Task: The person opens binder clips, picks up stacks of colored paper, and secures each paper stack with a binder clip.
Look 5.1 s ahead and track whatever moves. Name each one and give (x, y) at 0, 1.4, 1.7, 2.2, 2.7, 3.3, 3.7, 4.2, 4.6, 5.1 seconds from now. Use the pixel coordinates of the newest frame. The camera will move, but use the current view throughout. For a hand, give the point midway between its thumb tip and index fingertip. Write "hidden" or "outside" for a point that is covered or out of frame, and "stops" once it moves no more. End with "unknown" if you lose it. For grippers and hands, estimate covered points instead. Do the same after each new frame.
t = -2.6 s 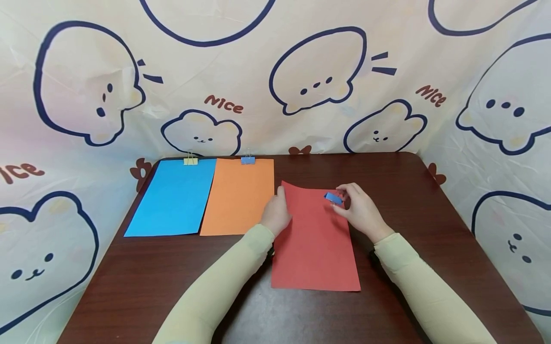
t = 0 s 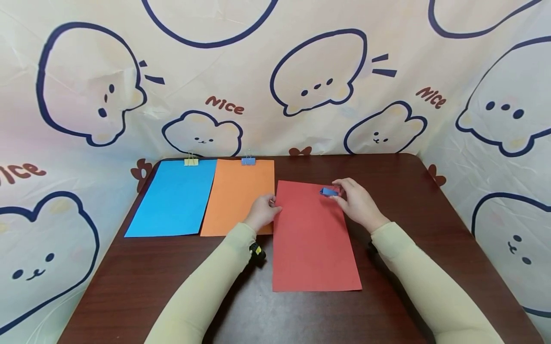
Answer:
blue binder clip: (330, 192) (315, 180) (312, 181) (310, 185) (307, 186) stops
right hand: (327, 191) (312, 178) (309, 178) (306, 182) stops

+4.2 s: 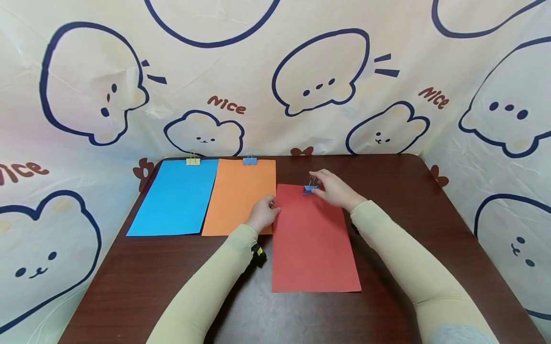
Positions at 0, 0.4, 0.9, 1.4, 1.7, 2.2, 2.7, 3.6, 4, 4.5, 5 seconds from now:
red paper stack: (313, 234) (312, 235) (312, 236) (312, 236) (312, 236) (312, 236) (312, 235) (312, 222) (312, 215) (311, 207) (310, 200)
blue binder clip: (310, 189) (310, 189) (308, 190) (308, 190) (308, 190) (308, 190) (308, 190) (309, 180) (307, 175) (306, 169) (305, 165)
left hand: (274, 208) (274, 208) (274, 209) (273, 209) (274, 209) (269, 208) (264, 220) stops
right hand: (305, 182) (304, 182) (307, 183) (306, 212) (305, 234) (307, 255) (309, 265) (309, 248) (308, 240) (308, 231) (308, 223)

